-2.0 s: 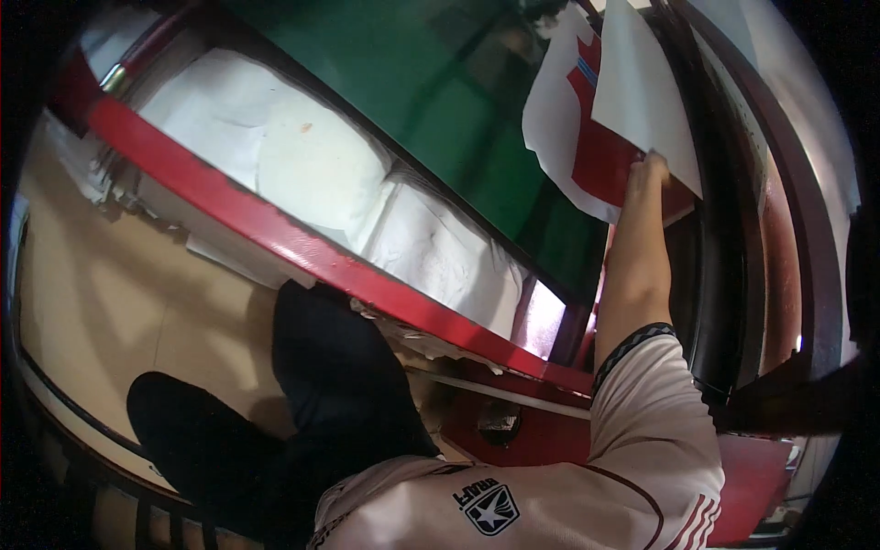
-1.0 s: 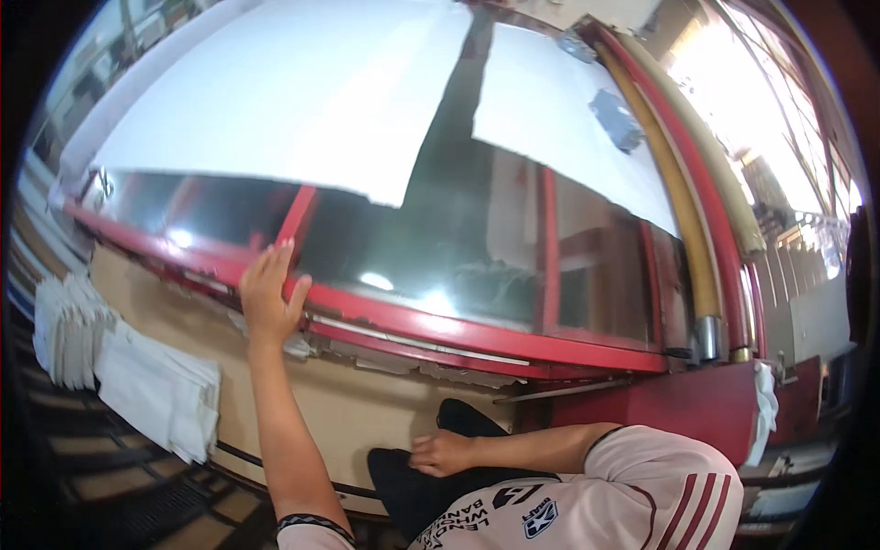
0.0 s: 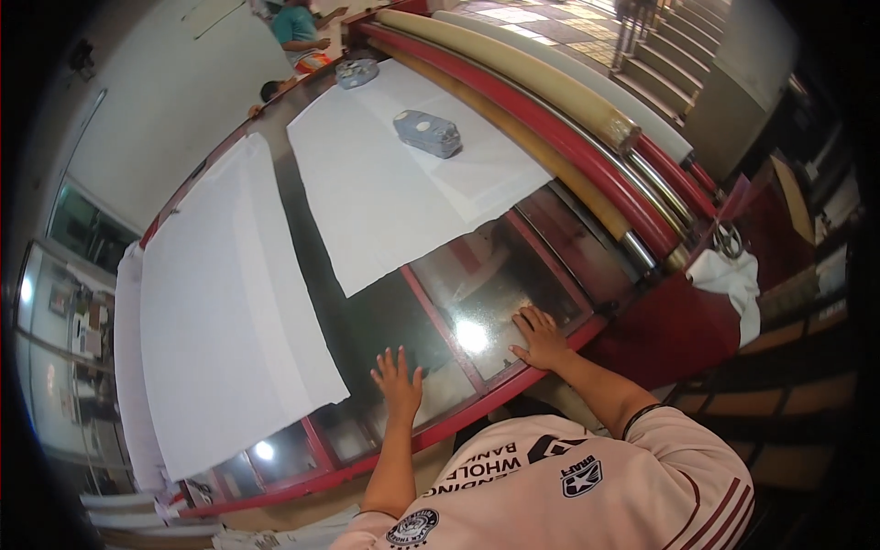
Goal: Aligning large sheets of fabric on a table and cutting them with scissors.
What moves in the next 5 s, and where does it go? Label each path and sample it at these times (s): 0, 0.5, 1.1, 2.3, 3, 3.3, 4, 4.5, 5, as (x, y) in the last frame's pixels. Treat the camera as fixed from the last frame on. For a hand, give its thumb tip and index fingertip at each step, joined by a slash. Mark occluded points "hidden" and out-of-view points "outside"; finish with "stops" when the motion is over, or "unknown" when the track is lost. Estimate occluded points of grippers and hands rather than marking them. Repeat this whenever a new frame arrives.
left hand: (420, 369)/(400, 348) (487, 230)/(472, 206) (490, 232)/(471, 211) (477, 237)/(461, 214) (396, 290)/(378, 276) (395, 290)/(378, 277) (395, 289)/(380, 276) (396, 291)/(382, 277) (477, 223)/(462, 201)

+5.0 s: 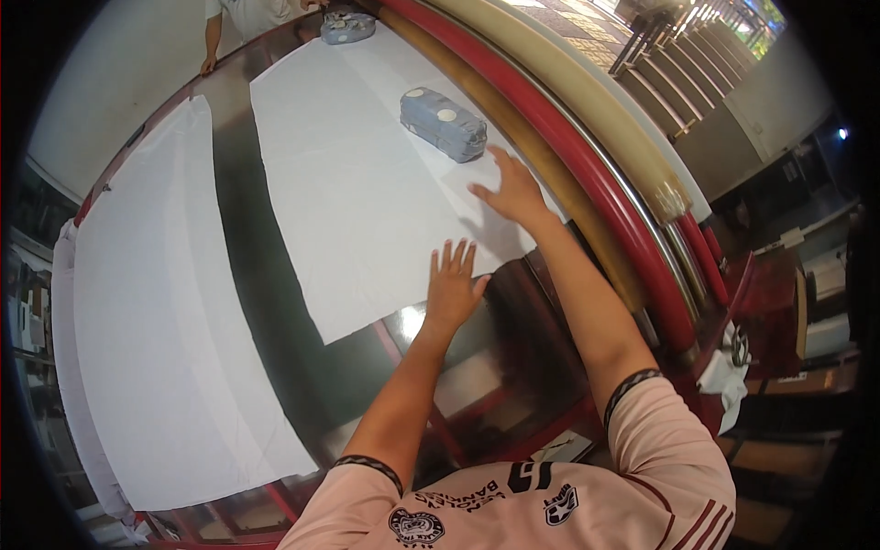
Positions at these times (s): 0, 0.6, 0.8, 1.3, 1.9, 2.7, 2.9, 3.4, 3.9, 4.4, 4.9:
blue-grey wrapped weight block: (443, 124) (437, 123) (448, 123) (594, 374) (736, 395) stops
left hand: (484, 277)/(468, 245) (506, 261)/(480, 231) (505, 260)/(480, 230) (460, 274)/(449, 240) (355, 400)/(334, 378) unknown
right hand: (472, 192)/(492, 150) (435, 134)/(449, 102) (452, 144)/(470, 105) (589, 415)/(631, 354) (722, 428)/(760, 385) (512, 329)/(529, 287) (471, 256)/(498, 225) (466, 253)/(503, 224) (444, 403)/(469, 370) (443, 467)/(472, 445) (406, 477)/(442, 457)

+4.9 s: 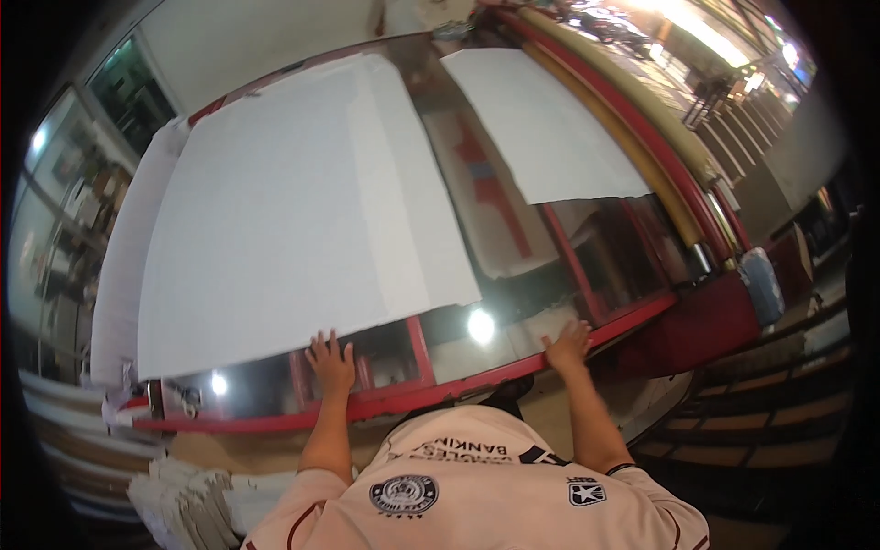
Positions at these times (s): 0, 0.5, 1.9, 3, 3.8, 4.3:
left hand: (349, 347)/(331, 331) (350, 348)/(331, 330) (371, 354)/(355, 329) unknown
right hand: (544, 336)/(576, 317) (505, 345)/(540, 320) (483, 343)/(511, 314) (481, 339)/(508, 309) (490, 346)/(518, 320) (490, 345)/(518, 318)

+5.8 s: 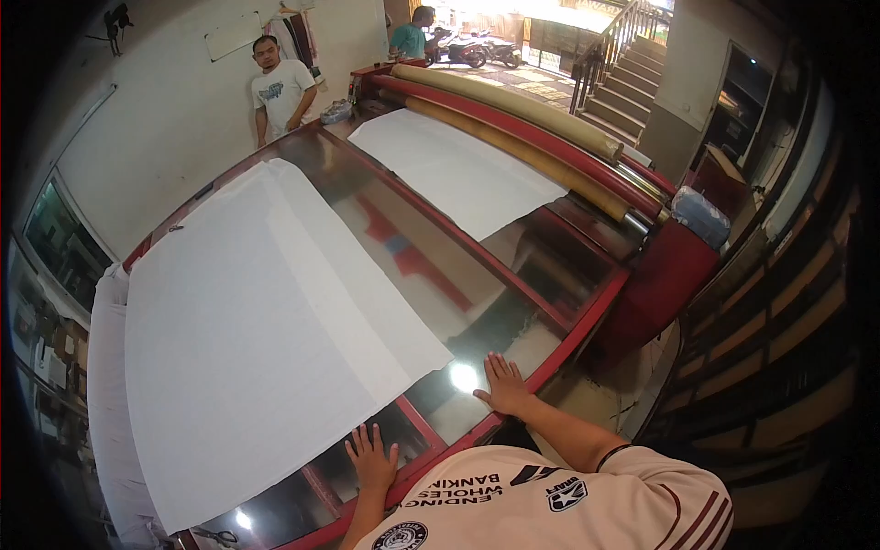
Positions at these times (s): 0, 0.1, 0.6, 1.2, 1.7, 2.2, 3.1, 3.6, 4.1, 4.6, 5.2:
large white fabric sheet: (261, 333) (261, 333) (261, 333) (261, 333) (250, 329) (247, 328) (239, 338) (243, 361) (231, 346) (236, 352) (238, 359)
left hand: (395, 446)/(373, 427) (395, 446)/(373, 427) (396, 446)/(375, 427) (332, 429)/(311, 420) (338, 425)/(316, 417) (299, 461)/(275, 454) (262, 476)/(243, 465) (265, 478)/(244, 464) stops
right hand: (476, 390)/(489, 356) (476, 386)/(488, 350) (483, 387)/(496, 353) (446, 359)/(453, 348) (447, 337)/(446, 333) (424, 340)/(423, 335) (410, 376)/(411, 368) (411, 375)/(416, 364) stops

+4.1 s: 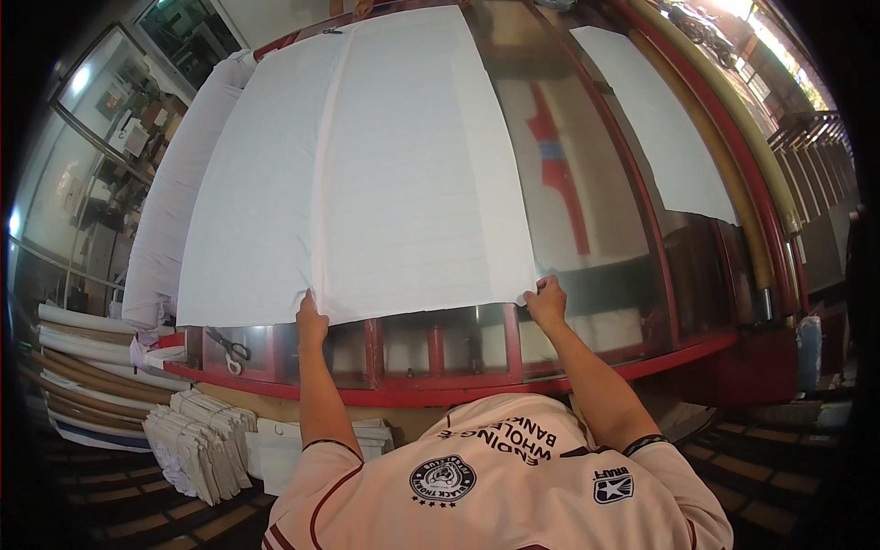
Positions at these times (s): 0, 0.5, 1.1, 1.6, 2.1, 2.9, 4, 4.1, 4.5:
left hand: (319, 317)/(306, 289) (319, 318)/(307, 290) (318, 317)/(306, 287) (318, 316)/(306, 287) (395, 316)/(384, 298) (400, 317)/(395, 310) stops
right hand: (530, 293)/(542, 284) (528, 294)/(543, 285) (527, 295)/(542, 284) (523, 296)/(539, 284) (519, 291)/(535, 279) (568, 341)/(585, 316) stops

